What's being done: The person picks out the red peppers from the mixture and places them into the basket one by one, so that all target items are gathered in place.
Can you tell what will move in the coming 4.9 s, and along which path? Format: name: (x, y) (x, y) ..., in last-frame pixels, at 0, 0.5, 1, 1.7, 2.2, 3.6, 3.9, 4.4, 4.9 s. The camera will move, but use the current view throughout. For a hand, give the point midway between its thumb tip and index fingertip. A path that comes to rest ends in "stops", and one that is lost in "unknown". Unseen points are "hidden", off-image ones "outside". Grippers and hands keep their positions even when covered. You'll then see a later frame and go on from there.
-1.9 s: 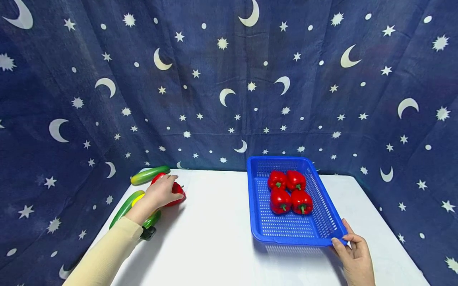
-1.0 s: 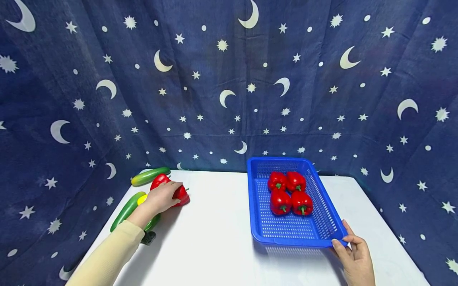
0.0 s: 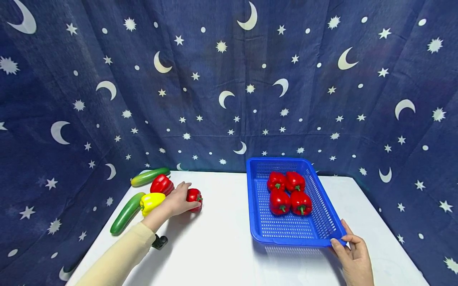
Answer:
red bell pepper: (192, 199) (193, 201) (192, 200) (193, 200) (193, 200) (223, 181) (234, 180) (254, 185) (275, 194)
left hand: (195, 195) (196, 197) (193, 198) (192, 198) (192, 196) (225, 178) (236, 178) (257, 182) (278, 191)

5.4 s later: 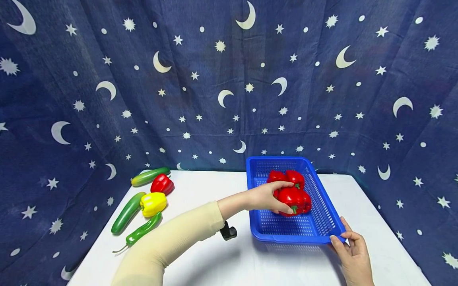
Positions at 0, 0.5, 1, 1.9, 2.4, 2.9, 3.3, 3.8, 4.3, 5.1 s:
red bell pepper: (291, 201) (303, 207) (309, 214) (313, 221) (315, 224) stops
left hand: (295, 199) (306, 205) (313, 212) (318, 220) (319, 224) (318, 224) (315, 222) (315, 208) (301, 193) (260, 182)

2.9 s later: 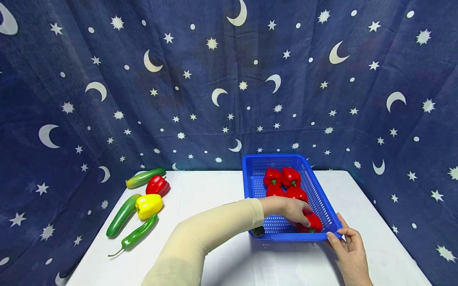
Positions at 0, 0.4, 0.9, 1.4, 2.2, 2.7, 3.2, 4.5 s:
left hand: (314, 221) (311, 219) (311, 205) (296, 191) (255, 181) (230, 176) (206, 172) (165, 172)

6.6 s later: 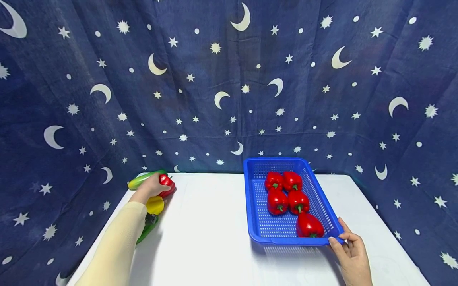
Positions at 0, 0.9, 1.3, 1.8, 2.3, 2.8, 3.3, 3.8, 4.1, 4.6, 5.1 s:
red bell pepper: (165, 186) (187, 190) (188, 189) (192, 183) (202, 175) (222, 176) (246, 182) (261, 191) (270, 198) (278, 213) (282, 218)
left hand: (165, 184) (187, 183) (187, 186) (191, 179) (204, 172) (224, 173) (248, 180) (265, 190) (274, 198) (281, 214) (283, 219)

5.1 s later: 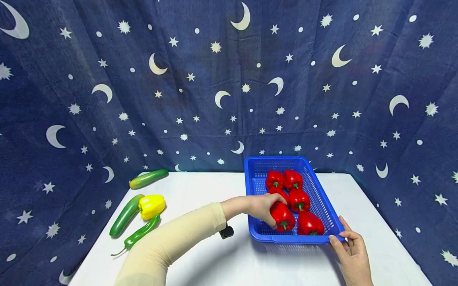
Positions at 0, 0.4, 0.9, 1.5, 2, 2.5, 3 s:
left hand: (283, 218) (287, 224) (288, 225) (287, 218) (264, 199) (205, 193) unknown

